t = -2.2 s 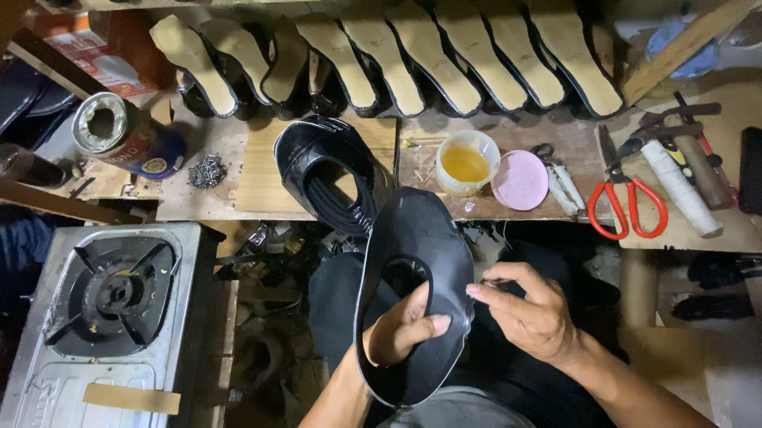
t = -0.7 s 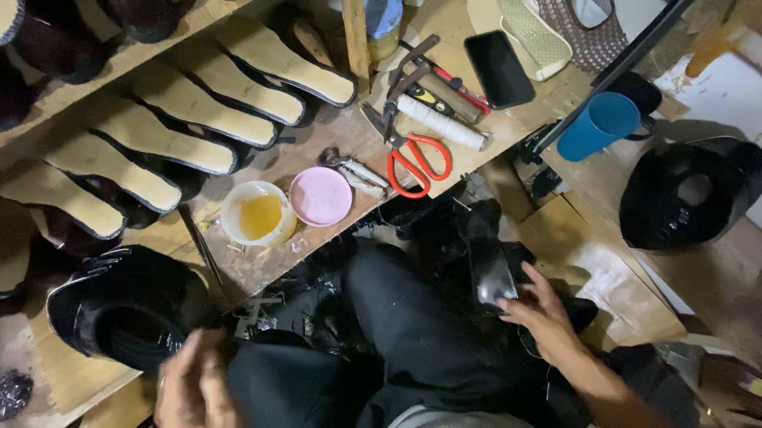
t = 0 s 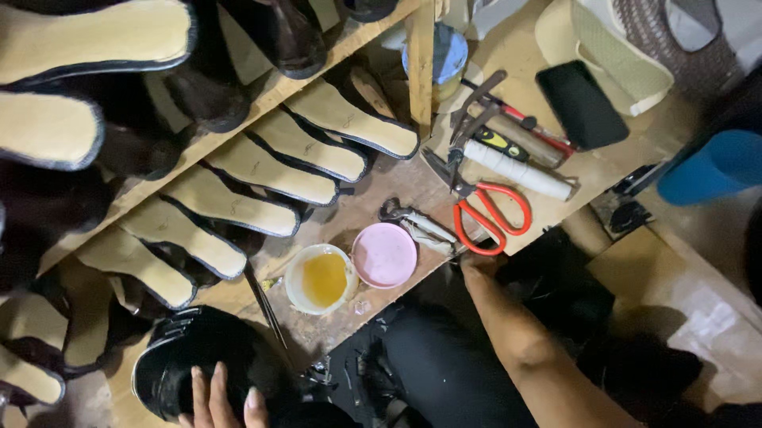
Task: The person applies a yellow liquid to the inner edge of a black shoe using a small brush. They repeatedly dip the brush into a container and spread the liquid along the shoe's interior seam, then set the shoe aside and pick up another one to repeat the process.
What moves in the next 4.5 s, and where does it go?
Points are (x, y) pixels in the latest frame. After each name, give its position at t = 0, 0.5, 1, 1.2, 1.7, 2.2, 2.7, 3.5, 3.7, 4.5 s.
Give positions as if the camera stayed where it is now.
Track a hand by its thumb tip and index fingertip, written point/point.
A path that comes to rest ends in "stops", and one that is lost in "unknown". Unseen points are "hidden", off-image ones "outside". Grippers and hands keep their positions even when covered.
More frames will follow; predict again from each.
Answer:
black shoe upper: (205, 366) (205, 366) (205, 366) (205, 366) (205, 366) (205, 366) (205, 366) (205, 366) (205, 366) (278, 379)
left hand: (255, 390)/(222, 368) (251, 389)/(216, 368) (252, 393)/(217, 376) (248, 396)/(216, 377) (248, 394)/(221, 372) outside/(209, 404) (303, 424)/(260, 402) (283, 419)/(268, 401) outside/(262, 423) outside
right hand: (465, 237)/(509, 218) (416, 247)/(437, 224) (451, 256)/(468, 247) (444, 246)/(461, 241) (434, 245)/(448, 248) (467, 287)/(474, 297) (503, 291)/(514, 268) (412, 335)/(398, 306) (393, 352)/(377, 324) outside/(302, 347)

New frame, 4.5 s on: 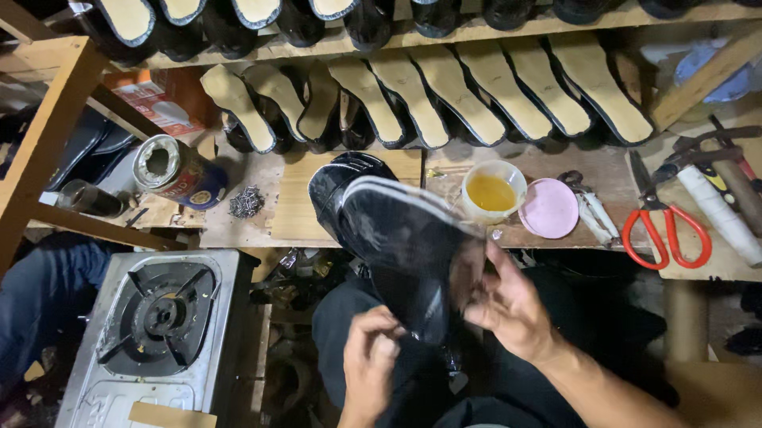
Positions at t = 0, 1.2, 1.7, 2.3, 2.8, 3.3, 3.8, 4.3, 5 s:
black shoe upper: (411, 256) (427, 336) (438, 351) (428, 342) (418, 336) (425, 336) (415, 339) (397, 333) (406, 315)
left hand: (402, 329)/(393, 323) (423, 297)/(432, 297) (440, 299)/(444, 297) (415, 278)/(418, 260) (425, 290)/(431, 298) (422, 283)/(431, 291) (441, 314)/(446, 323) (424, 318)/(431, 332) (432, 293)/(444, 296)
right hand: (469, 316)/(471, 240) (490, 301)/(477, 284) (493, 311)/(466, 304) (492, 331)/(477, 326) (483, 237)/(490, 207) (475, 301)/(449, 285) (479, 286)/(470, 252) (485, 224)/(500, 215) (497, 328)/(477, 323)

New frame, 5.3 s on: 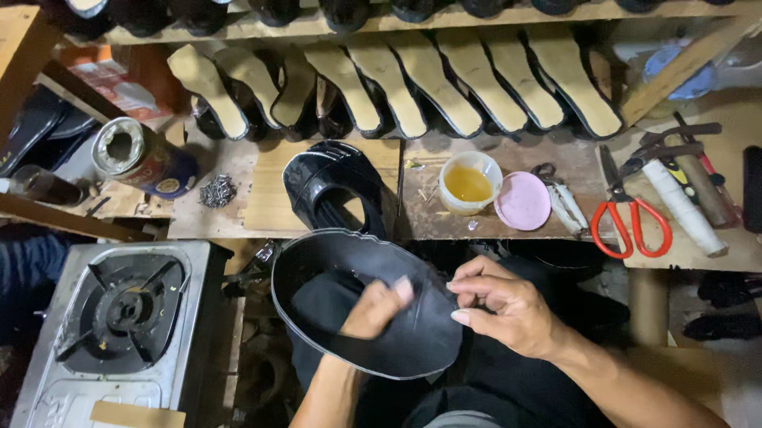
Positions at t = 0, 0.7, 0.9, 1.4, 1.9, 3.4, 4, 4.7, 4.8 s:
black shoe upper: (367, 304) (356, 320) (363, 328) (373, 337) (390, 328) (409, 311) (407, 291) (411, 284) (417, 285)
left hand: (406, 284)/(417, 296) (398, 276)/(415, 293) (398, 274)/(414, 289) (421, 319)/(435, 321) (404, 308)/(408, 316) (421, 282)/(432, 295) (431, 271)/(434, 282) (430, 282)/(427, 288) (429, 285)/(436, 283)
right hand: (464, 321)/(452, 298) (463, 328)/(446, 320) (451, 344)/(437, 338) (468, 320)/(449, 320) (454, 221)/(462, 183) (471, 306)/(453, 304) (465, 315)/(458, 279) (479, 343)/(461, 329) (477, 356)/(465, 342)

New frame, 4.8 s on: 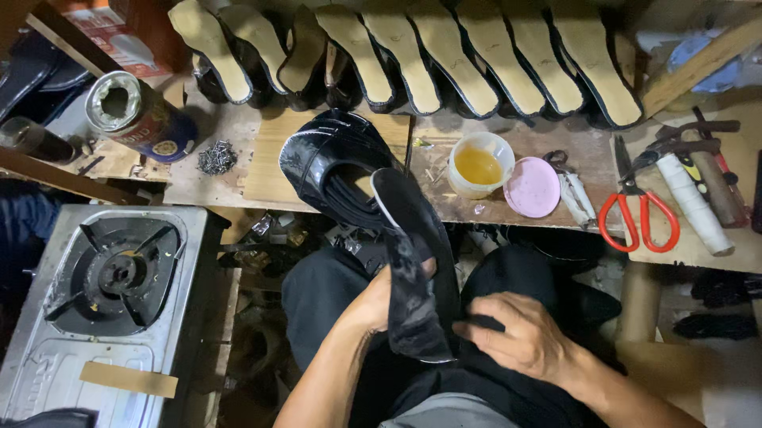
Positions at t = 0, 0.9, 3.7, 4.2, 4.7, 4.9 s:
black shoe upper: (417, 267) (411, 286) (589, 307) (597, 321) (596, 306) hidden
left hand: (429, 267)/(436, 266) (441, 288)/(428, 301) unknown
right hand: (474, 341)/(463, 327) (502, 297)/(497, 272) (637, 332)/(623, 319) (646, 345)/(648, 328) (601, 319)/(636, 335) (593, 318)/(614, 309)

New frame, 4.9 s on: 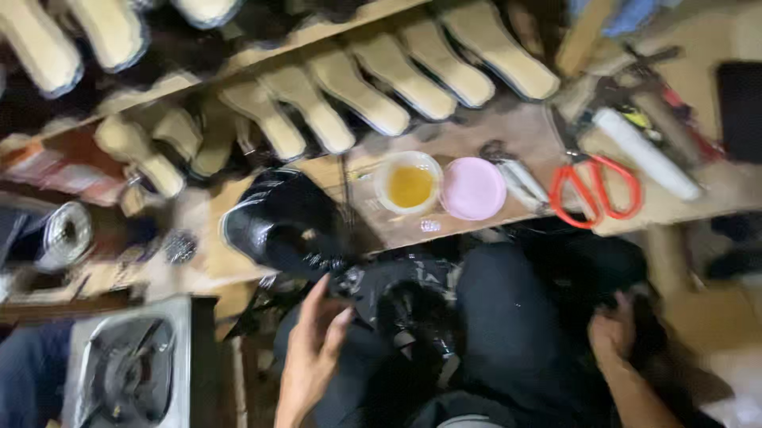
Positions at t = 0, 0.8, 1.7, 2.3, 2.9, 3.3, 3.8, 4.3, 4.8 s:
black shoe upper: (286, 222) (286, 222) (346, 362) (380, 346) (395, 354) (377, 344) (347, 341) (383, 339) (374, 337)
left hand: (341, 320)/(324, 283) (344, 291)/(327, 258) (312, 345)/(314, 336) (364, 303)/(371, 302) (371, 302)/(378, 294) (339, 301)/(325, 271) (320, 297)/(323, 282) (353, 281)/(353, 275) (377, 317)/(387, 325)
right hand: (595, 289)/(618, 271) (545, 246)/(555, 219) (404, 230)/(411, 183) (404, 317)/(377, 297) (428, 304)/(388, 304) (415, 256)/(395, 241) (399, 219)/(413, 196) (418, 311)/(389, 311) (411, 312)/(391, 289)

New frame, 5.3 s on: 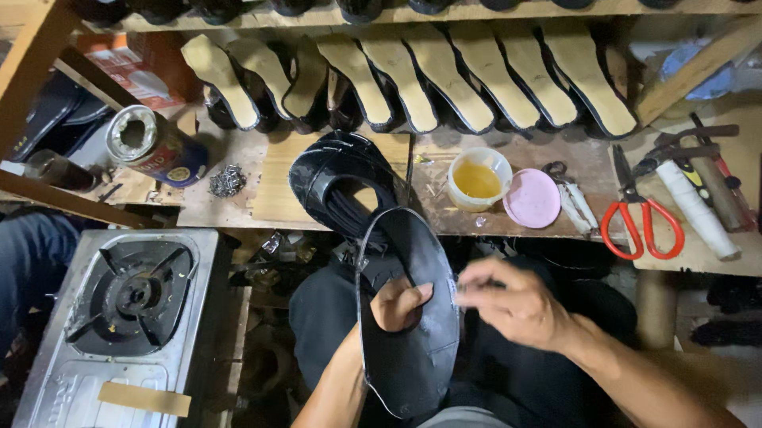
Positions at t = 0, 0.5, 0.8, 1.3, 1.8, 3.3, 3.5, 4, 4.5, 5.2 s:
black shoe upper: (407, 311) (404, 303) (429, 321) (406, 310) (383, 319) (368, 312) (367, 313) (344, 328) (362, 343) (370, 338)
left hand: (424, 290)/(429, 298) (422, 277)/(435, 276) (450, 309)/(438, 328) (422, 289)/(428, 295) (421, 312)/(408, 339) (394, 269)/(422, 277) (396, 267)/(419, 282) (395, 288)/(409, 324) (422, 321)/(426, 336) (419, 292)/(430, 322)
right hand: (477, 306)/(457, 299) (471, 323)/(461, 320) (489, 281)/(473, 279) (466, 322)/(454, 283) (464, 228)/(468, 186) (469, 325)/(454, 329) (479, 312)/(461, 317) (486, 228)/(488, 199) (476, 242)/(469, 237) (467, 326)/(450, 325)

